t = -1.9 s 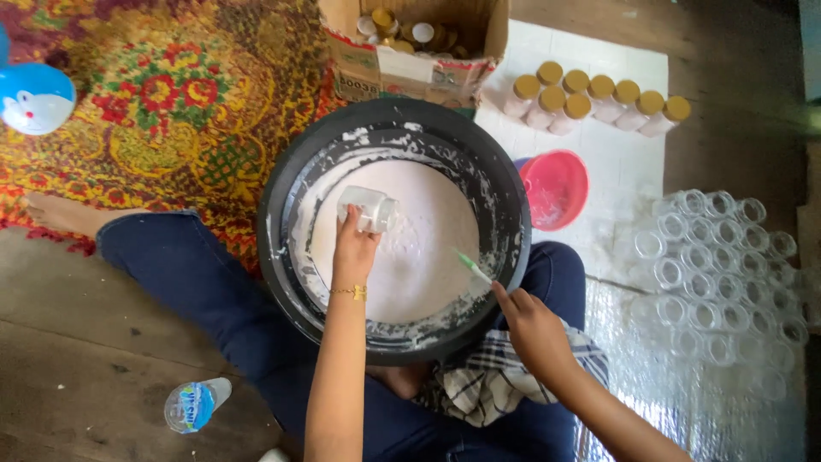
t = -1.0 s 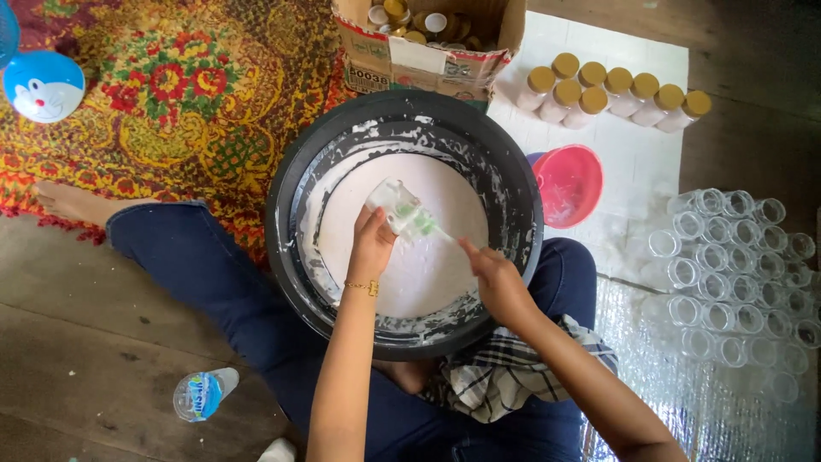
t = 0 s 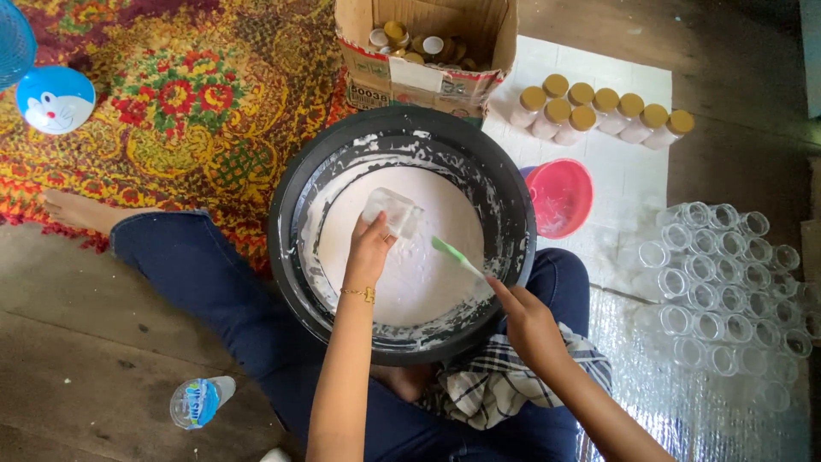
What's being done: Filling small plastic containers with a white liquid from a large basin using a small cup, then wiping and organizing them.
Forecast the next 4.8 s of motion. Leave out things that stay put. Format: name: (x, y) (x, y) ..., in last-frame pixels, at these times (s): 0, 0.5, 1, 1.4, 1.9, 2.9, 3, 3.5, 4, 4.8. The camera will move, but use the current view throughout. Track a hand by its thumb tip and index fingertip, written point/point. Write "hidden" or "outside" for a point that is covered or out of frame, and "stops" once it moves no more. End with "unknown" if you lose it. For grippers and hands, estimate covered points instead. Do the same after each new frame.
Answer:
clear plastic jar: (391, 213) (414, 224) (409, 220) (373, 207) (368, 209) (405, 218) (414, 222) (403, 224) (403, 222) (367, 198)
green spatula with a white handle: (464, 262) (434, 252) (417, 243) (435, 245) (474, 277) (437, 232) (440, 234) (412, 249) (414, 243) (482, 276)
left hand: (381, 214)/(379, 205) (399, 226)/(401, 202) (388, 227)/(392, 210) (350, 216)/(362, 204) (344, 208)/(364, 206) (391, 209)/(390, 216) (394, 216)/(396, 210) (383, 226)/(393, 194) (382, 228)/(394, 193) (344, 204)/(358, 195)
right hand: (512, 312)/(489, 276) (457, 273)/(448, 265) (448, 271)/(436, 257) (462, 278)/(451, 261) (510, 324)/(495, 287) (487, 263)/(453, 238) (476, 262)/(451, 234) (443, 268)/(430, 255) (441, 275)/(428, 258) (519, 322)/(500, 285)

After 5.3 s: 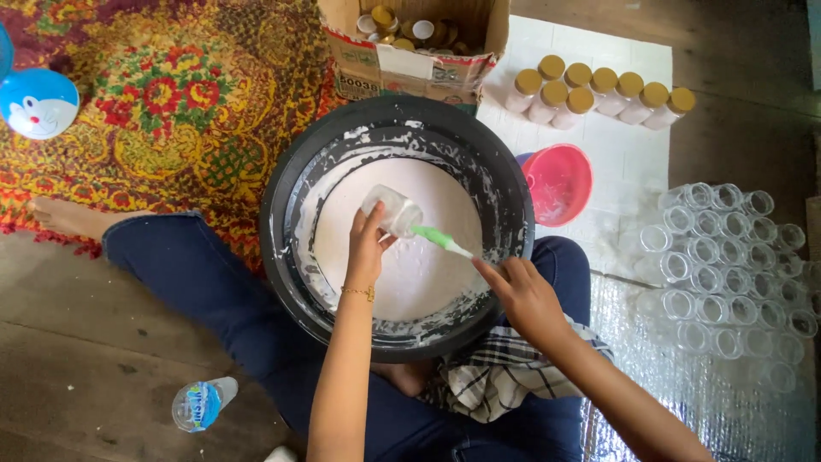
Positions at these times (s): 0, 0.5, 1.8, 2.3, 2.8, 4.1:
clear plastic jar: (391, 210) (411, 221) (405, 213) (381, 201) (363, 206) (380, 207)
green spatula with a white handle: (453, 246) (431, 228) (417, 240) (430, 236) (469, 289) (436, 247)
left hand: (381, 202)/(376, 199) (406, 215)/(399, 199) (386, 211)/(384, 196) (359, 205)/(358, 190) (335, 208)/(350, 199) (365, 208)/(364, 200)
right hand: (513, 275)/(472, 255) (480, 260)/(449, 237) (449, 263)/(437, 248) (461, 274)/(445, 250) (514, 331)/(492, 295) (481, 276)/(462, 252)

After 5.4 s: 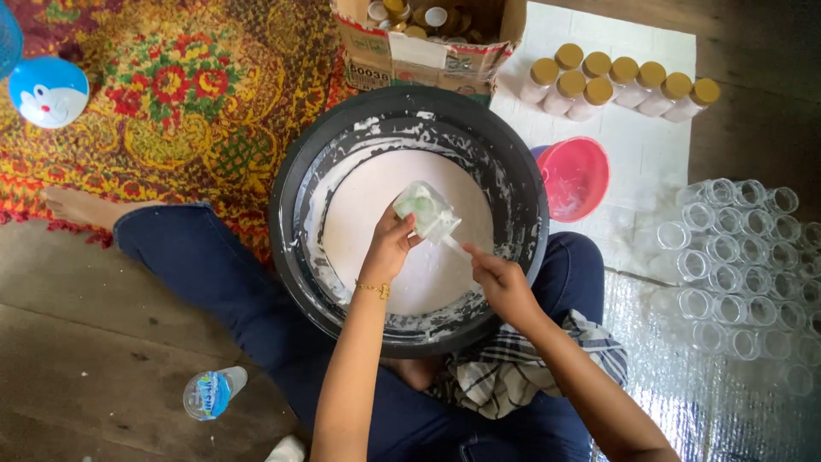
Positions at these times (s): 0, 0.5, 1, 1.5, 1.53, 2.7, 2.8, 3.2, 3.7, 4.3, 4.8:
clear plastic jar: (426, 213) (425, 212) (423, 208) (380, 193) (378, 193) (388, 199) (392, 200) (405, 209) (378, 202) (380, 191) (426, 214)
green spatula with a white handle: (445, 236) (431, 235) (440, 230) (470, 248) (471, 248) (475, 227) (456, 244) (438, 231) (463, 248) (484, 268) (457, 227)
left hand: (414, 218)/(410, 193) (409, 218)/(408, 198) (407, 216)/(406, 192) (358, 199)/(370, 186) (358, 199)/(370, 186) (370, 198)/(378, 189) (373, 198)/(375, 191) (388, 206)/(380, 191) (358, 204)/(371, 184) (366, 201)/(377, 196) (413, 212)/(407, 198)
right hand: (478, 264)/(463, 247) (467, 266)/(454, 249) (470, 268)/(455, 247) (505, 291)/(493, 260) (510, 296)/(498, 260) (527, 280)/(493, 245) (516, 284)/(480, 252) (488, 269)/(461, 239) (503, 287)/(490, 263) (534, 326)/(512, 286) (507, 266)/(478, 237)

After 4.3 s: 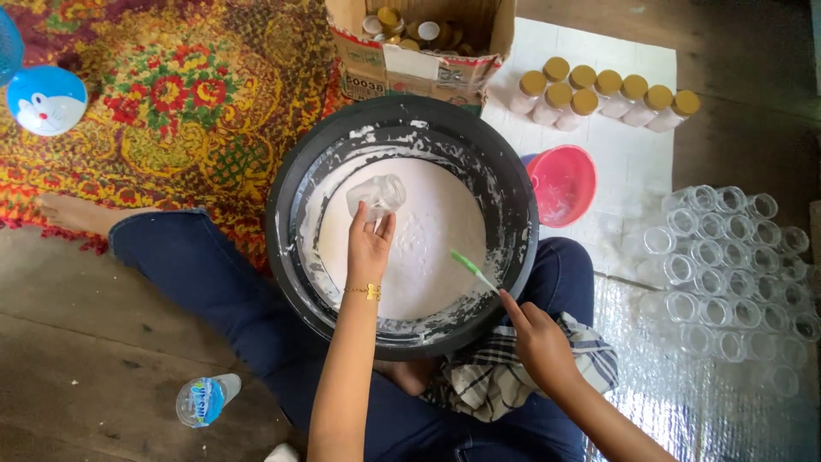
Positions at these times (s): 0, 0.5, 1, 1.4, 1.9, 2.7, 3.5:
clear plastic jar: (376, 198) (421, 220) (417, 218) (418, 220) (414, 221) (380, 212) (419, 225)
green spatula with a white handle: (478, 273) (452, 233) (430, 244) (429, 238) (424, 238) (469, 262) (445, 237)
left hand: (363, 208)/(373, 202) (408, 218)/(402, 205) (405, 217)/(401, 207) (407, 218)/(402, 203) (394, 216)/(392, 204) (356, 210)/(366, 198) (402, 215)/(401, 210)
right hand: (527, 330)/(505, 291) (501, 272)/(472, 243) (461, 269)/(451, 252) (461, 273)/(447, 256) (458, 273)/(444, 254) (501, 309)/(493, 282) (487, 272)/(461, 246)

